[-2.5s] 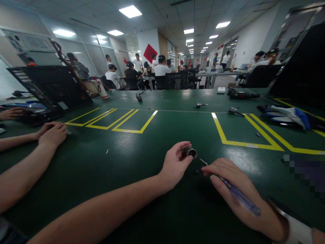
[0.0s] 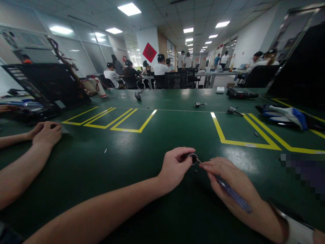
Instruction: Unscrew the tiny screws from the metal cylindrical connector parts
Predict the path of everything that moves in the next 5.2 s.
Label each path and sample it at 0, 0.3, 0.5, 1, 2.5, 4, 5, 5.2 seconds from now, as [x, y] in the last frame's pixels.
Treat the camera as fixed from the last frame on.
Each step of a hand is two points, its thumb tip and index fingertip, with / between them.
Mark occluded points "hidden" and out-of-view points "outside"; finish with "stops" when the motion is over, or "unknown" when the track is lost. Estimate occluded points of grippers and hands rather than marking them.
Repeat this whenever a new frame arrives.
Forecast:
metal cylindrical connector: [192, 159] [193, 159] [193, 159] [193, 159] [190, 153] [194, 161] [163, 134] [180, 146]
purple-handled screwdriver: [225, 186] [223, 188] [224, 190] [221, 192] [231, 174] [223, 187] [225, 171] [228, 166]
tiny dark screw: [196, 171] [196, 171] [196, 171] [196, 171] [201, 177] hidden hidden hidden
left hand: [193, 158]/[197, 151] [192, 159]/[197, 151] [192, 159]/[198, 151] [193, 159]/[198, 152] [192, 158]/[191, 146] [191, 159]/[200, 153] [163, 139]/[166, 131] [180, 151]/[186, 142]
right hand: [210, 179]/[200, 170] [210, 180]/[199, 172] [210, 182]/[199, 173] [210, 181]/[196, 171] [214, 172]/[211, 180] [208, 181]/[198, 171] [209, 164]/[203, 165] [212, 162]/[207, 159]

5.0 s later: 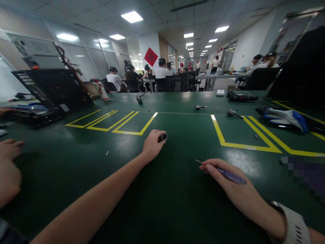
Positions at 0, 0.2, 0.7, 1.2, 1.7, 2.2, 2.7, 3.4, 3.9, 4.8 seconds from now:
metal cylindrical connector: [163, 137] [180, 148] [185, 158] [192, 171] [184, 162] [188, 171] stops
purple-handled screwdriver: [223, 173] [227, 168] [220, 172] [241, 176] [228, 182] [219, 190] [220, 172] [219, 170] [220, 177] [219, 170]
left hand: [164, 142]/[166, 133] [180, 154]/[185, 144] [203, 183]/[210, 174] [201, 180]/[197, 171] [192, 164]/[187, 163] [190, 170]/[191, 171] [190, 170]/[191, 171] [190, 170]/[191, 171] [189, 169]/[190, 172] [187, 169]/[189, 170]
right hand: [208, 166]/[202, 167] [210, 164]/[206, 161] [206, 174]/[203, 167] [226, 166]/[216, 164] [215, 180]/[208, 177] [209, 190]/[200, 180] [210, 168]/[203, 174] [210, 166]/[203, 167] [206, 174]/[198, 171] [212, 166]/[206, 169]

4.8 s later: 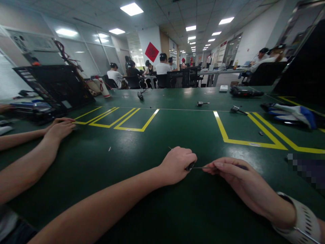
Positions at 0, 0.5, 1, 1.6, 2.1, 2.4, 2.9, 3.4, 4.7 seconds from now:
metal cylindrical connector: [190, 166] [187, 159] [186, 159] [189, 165] [189, 164] [189, 164] [189, 166] [189, 165] [173, 140]
purple-handled screwdriver: [223, 167] [224, 170] [223, 174] [224, 173] [223, 172] [223, 163] [221, 176] [221, 163] [205, 170]
left hand: [190, 165]/[191, 166] [190, 162]/[189, 157] [194, 164]/[191, 161] [191, 166]/[192, 166] [190, 164]/[191, 165] [190, 163]/[191, 165] [191, 164]/[191, 166] [190, 163]/[191, 165] [178, 143]/[178, 139]
right hand: [216, 162]/[210, 165] [214, 164]/[209, 171] [212, 173]/[204, 166] [210, 172]/[201, 169] [211, 169]/[203, 165] [213, 159]/[206, 161] [209, 174]/[200, 168] [213, 159]/[208, 161] [198, 174]/[191, 161]

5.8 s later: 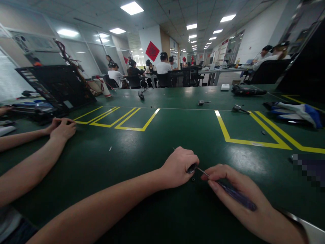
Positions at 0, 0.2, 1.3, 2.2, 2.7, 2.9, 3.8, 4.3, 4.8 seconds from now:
metal cylindrical connector: [192, 168] [192, 170] hidden [191, 166] [192, 166] [192, 166] [163, 134] [170, 141] [192, 160]
purple-handled screwdriver: [227, 189] [227, 183] [239, 168] [233, 169] [234, 168] [237, 166] [183, 170] [198, 145] [222, 133]
left hand: [193, 168]/[194, 169] [193, 169]/[194, 171] [190, 161]/[191, 164] [196, 170]/[197, 170] [198, 171]/[199, 169] [196, 171]/[198, 169] [173, 129]/[169, 135] [180, 136]/[176, 141] [201, 169]/[196, 160]
right hand: [212, 185]/[206, 184] [210, 180]/[206, 184] [225, 159]/[226, 167] [219, 163]/[221, 171] [220, 162]/[222, 169] [224, 158]/[225, 165] [179, 183]/[175, 172] [196, 148]/[189, 145] [219, 136]/[214, 134]

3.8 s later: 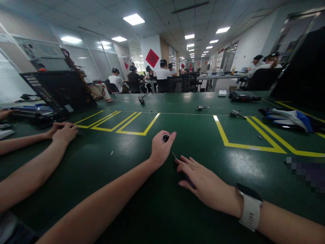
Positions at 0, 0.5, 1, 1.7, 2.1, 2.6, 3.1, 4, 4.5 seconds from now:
metal cylindrical connector: [166, 138] [172, 144] [193, 163] [193, 166] [192, 167] [191, 160] [195, 159] [197, 161] [196, 163]
purple-handled screwdriver: [185, 173] [198, 148] [221, 137] [224, 177] [250, 169] [248, 169] [246, 165] [230, 193] [228, 199]
left hand: [175, 133]/[171, 139] [182, 140]/[177, 145] [202, 172]/[197, 163] [202, 178]/[196, 164] [198, 177]/[196, 166] [194, 167]/[198, 155] [195, 168]/[198, 150] [199, 167]/[201, 154] [196, 167]/[200, 157]
right hand: [181, 185]/[177, 175] [196, 152]/[190, 149] [218, 140]/[213, 138] [216, 181]/[206, 170] [240, 163]/[237, 170] [238, 162]/[238, 174] [236, 157]/[236, 166] [223, 195]/[209, 180] [223, 199]/[208, 184]

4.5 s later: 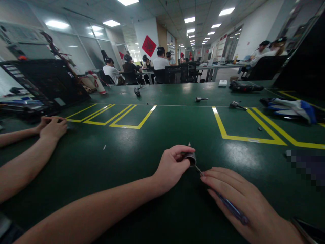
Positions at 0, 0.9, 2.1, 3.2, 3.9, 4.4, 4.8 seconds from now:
purple-handled screwdriver: [222, 198] [233, 188] [225, 195] [256, 169] [238, 162] [233, 179] [232, 187]
tiny dark screw: [215, 172] [215, 172] [215, 172] [215, 172] [209, 170] hidden hidden
left hand: [190, 162]/[196, 152] [189, 161]/[194, 145] [194, 161]/[197, 153] [190, 160]/[193, 146] [192, 161]/[194, 146] [193, 161]/[197, 146] [195, 161]/[200, 149]
right hand: [217, 197]/[202, 182] [220, 186]/[216, 191] [219, 192]/[205, 179] [243, 164]/[236, 172] [233, 153]/[230, 162] [222, 179]/[211, 170] [220, 187]/[208, 173]

